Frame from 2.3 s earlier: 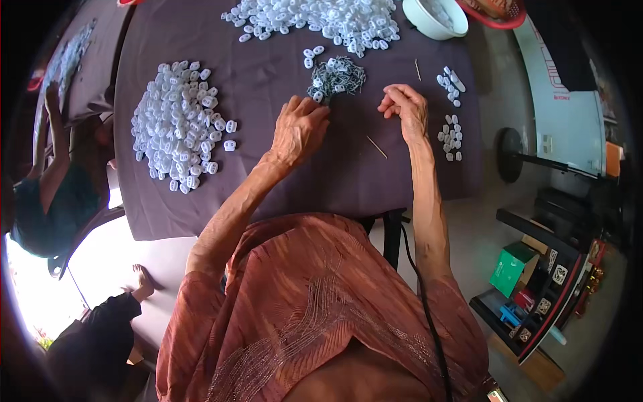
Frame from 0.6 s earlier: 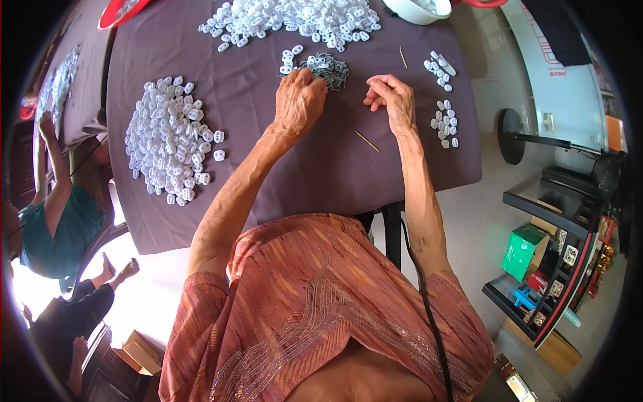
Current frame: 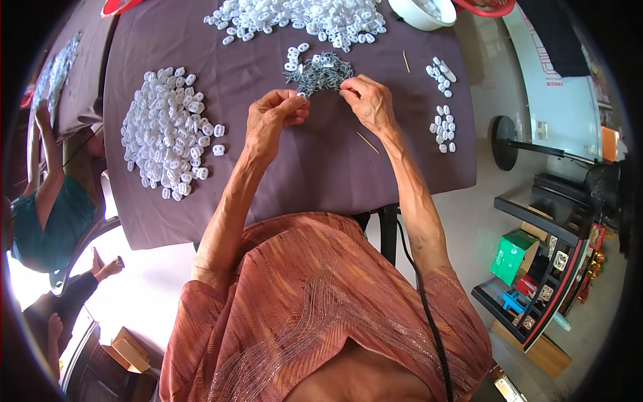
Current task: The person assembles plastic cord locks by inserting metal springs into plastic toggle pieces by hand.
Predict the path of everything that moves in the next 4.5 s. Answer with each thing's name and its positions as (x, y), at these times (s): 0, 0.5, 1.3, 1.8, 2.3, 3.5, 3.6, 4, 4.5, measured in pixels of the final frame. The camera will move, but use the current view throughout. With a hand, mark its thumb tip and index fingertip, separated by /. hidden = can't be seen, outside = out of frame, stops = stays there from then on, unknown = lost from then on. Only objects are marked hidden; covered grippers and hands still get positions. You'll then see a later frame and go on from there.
small white plastic toggle insert: (302, 96) (308, 92) (320, 82) (322, 82) (320, 84) (320, 88) (319, 91) (307, 95) (312, 111)
small metal spring: hidden hidden (331, 78) (329, 83) (325, 86) (325, 88) (322, 89) (313, 93) hidden
left hand: (298, 97)/(299, 99) (316, 97)/(320, 96) (311, 80)/(319, 73) (314, 84)/(317, 73) (313, 86)/(316, 77) (318, 91)/(322, 88) (319, 95)/(324, 93) (306, 98)/(310, 98) (303, 111)/(308, 111)
right hand: (346, 90)/(347, 88) (345, 91)/(347, 89) (341, 79)/(339, 74) (338, 81)/(336, 77) (333, 83)/(333, 79) (332, 91)/(332, 89) (332, 95)/(332, 93) (338, 92)/(335, 86) (311, 48)/(308, 43)

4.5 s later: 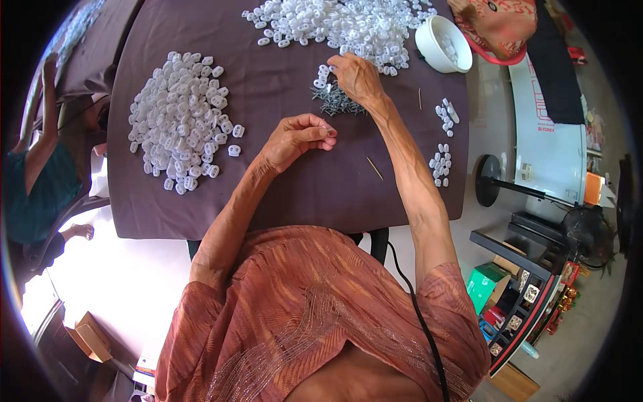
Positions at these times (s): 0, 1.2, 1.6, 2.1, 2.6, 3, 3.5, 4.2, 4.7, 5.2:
small white plastic toggle insert: (331, 130) (374, 113) (375, 113) (391, 102) (393, 99) stops
white plastic cord lock housing: (332, 68) (408, 130) (407, 131) (418, 105) (420, 102) (417, 101) (414, 101) (414, 104) (413, 104) (407, 105)
left hand: (324, 129)/(327, 129) (371, 116)/(380, 118) (375, 115)/(380, 115) (392, 108)/(394, 108) (394, 104)/(397, 104) (393, 104)/(396, 103) (393, 102)/(395, 104) (398, 104)/(398, 105) (396, 108)/(399, 101) (389, 101)/(394, 103)
right hand: (338, 68)/(335, 62) (406, 129)/(408, 119) (402, 130)/(403, 117) (418, 107)/(417, 86) (421, 104)/(420, 85) (421, 104)/(419, 86) (414, 104)/(414, 86) (416, 104)/(414, 90) (415, 105)/(412, 91) (406, 106)/(404, 92)

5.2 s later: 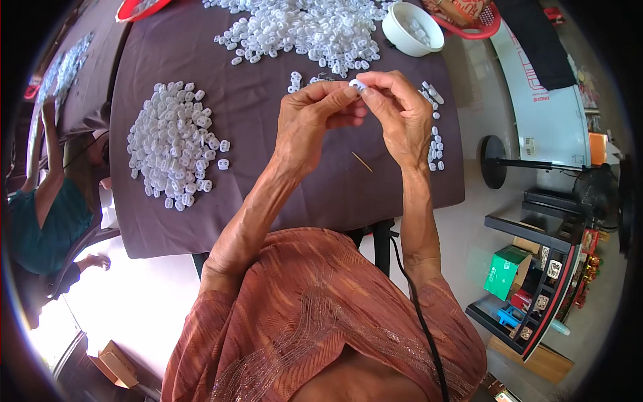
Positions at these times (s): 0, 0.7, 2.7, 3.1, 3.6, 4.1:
small white plastic toggle insert: (355, 84) (355, 86) (352, 108) stops
white plastic cord lock housing: (360, 86) (358, 89) (355, 108) stops
left hand: (349, 89)/(356, 90) (340, 85)/(353, 92) (343, 98)/(350, 104) stops
right hand: (367, 90)/(362, 77) (357, 100)/(362, 77) (347, 117)/(355, 101) (348, 116)/(358, 108) (346, 119)/(359, 111) (347, 119)/(359, 113)

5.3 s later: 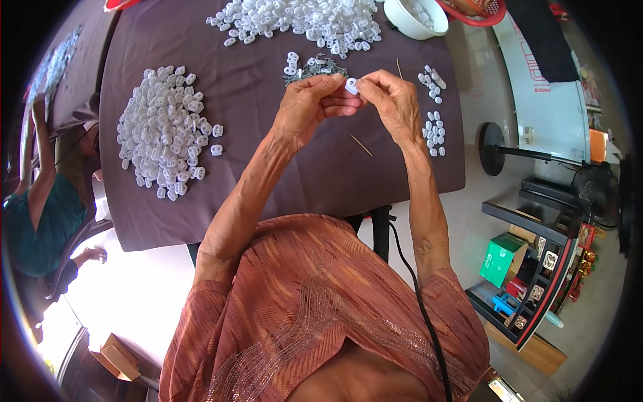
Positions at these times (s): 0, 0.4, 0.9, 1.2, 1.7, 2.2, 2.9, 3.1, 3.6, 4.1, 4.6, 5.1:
small white plastic toggle insert: (351, 85) (351, 84) (350, 80) (352, 83) (346, 87) (350, 83) (338, 86) (275, 79) hidden hidden hidden hidden
white plastic cord lock housing: (353, 86) (352, 84) (351, 80) (353, 83) (347, 87) (351, 83) (339, 86) (276, 79) hidden hidden hidden hidden
left hand: (341, 80)/(349, 84) (346, 87)/(350, 90) (343, 87)/(347, 90) (341, 85)/(346, 88) (336, 85)/(343, 90) (341, 91)/(346, 91) (332, 90)/(335, 93) (273, 89)/(277, 88) (178, 128)/(185, 124) (272, 94)/(276, 93) (299, 73)/(299, 67) (291, 81)/(292, 76)
right hand: (360, 84)/(359, 87) (360, 82)/(360, 86) (360, 79)/(358, 83) (361, 80)/(358, 84) (355, 84)/(353, 88) (360, 83)/(356, 86) (350, 85)/(348, 89) (353, 89)/(350, 91) (341, 107)/(341, 110) (354, 105)/(354, 109) (352, 105)/(351, 109) (346, 101)/(343, 100)

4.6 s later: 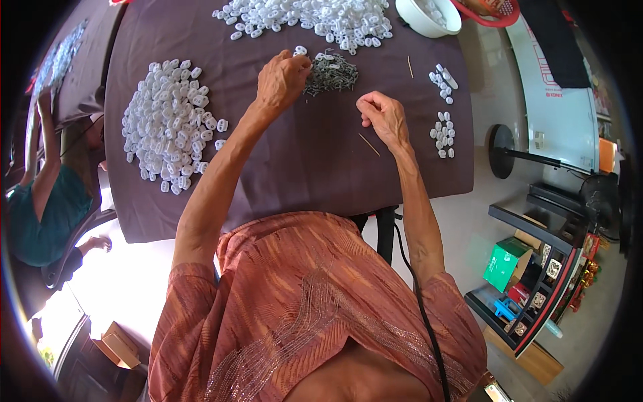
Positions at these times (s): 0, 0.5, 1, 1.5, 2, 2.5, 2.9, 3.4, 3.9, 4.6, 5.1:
small metal spring: hidden hidden hidden hidden (316, 93) (323, 92) (325, 94) (324, 94) (324, 95) (356, 96) (355, 94)
small white plastic toggle insert: hidden hidden (294, 55) (294, 55) (294, 55) (294, 55) (294, 55) (294, 55) (294, 55) (294, 55) (311, 63)
left hand: (307, 68)/(307, 62) (298, 77)/(299, 71) (288, 88)/(290, 81) (294, 95)/(294, 87) (306, 90)/(311, 94) (317, 91)/(321, 96) (318, 95)/(320, 95) (315, 95)/(313, 88) (319, 98)/(318, 89) (302, 75)/(300, 70) (296, 53)/(293, 50)
right hand: (360, 102)/(359, 106) (354, 98)/(351, 97) (325, 91)/(319, 80) (331, 96)/(328, 90) (325, 95)/(319, 88) (329, 90)/(329, 89) (329, 93)/(330, 96) (328, 95)/(330, 99) (328, 95)/(328, 97) (363, 93)/(361, 97) (362, 92)/(358, 96)

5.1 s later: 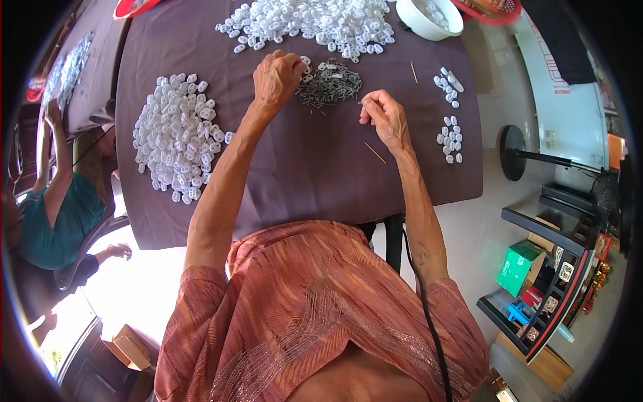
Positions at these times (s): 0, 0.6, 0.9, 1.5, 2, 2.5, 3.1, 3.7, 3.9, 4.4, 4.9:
small metal spring: (360, 103) (354, 89) (356, 94) (354, 97) (352, 96) (357, 92) (355, 97) (364, 104) (359, 104) (348, 98) (344, 99)
small white plastic toggle insert: (312, 74) (341, 90) (344, 96) (343, 96) (342, 96) (344, 93) (345, 96) (355, 104) (352, 109) (341, 99) (336, 110)
left hand: (300, 64)/(296, 60) (335, 88)/(342, 88) (343, 94)/(348, 95) unknown
right hand: (366, 100)/(363, 104) (367, 85)/(362, 88) (367, 91)/(363, 92) (363, 93)/(360, 93) (358, 94)/(363, 91) (368, 92)/(365, 86) (362, 94)/(363, 89) (371, 92)/(364, 84) (360, 104)/(356, 96) (353, 100)/(355, 99) (356, 101)/(354, 97)

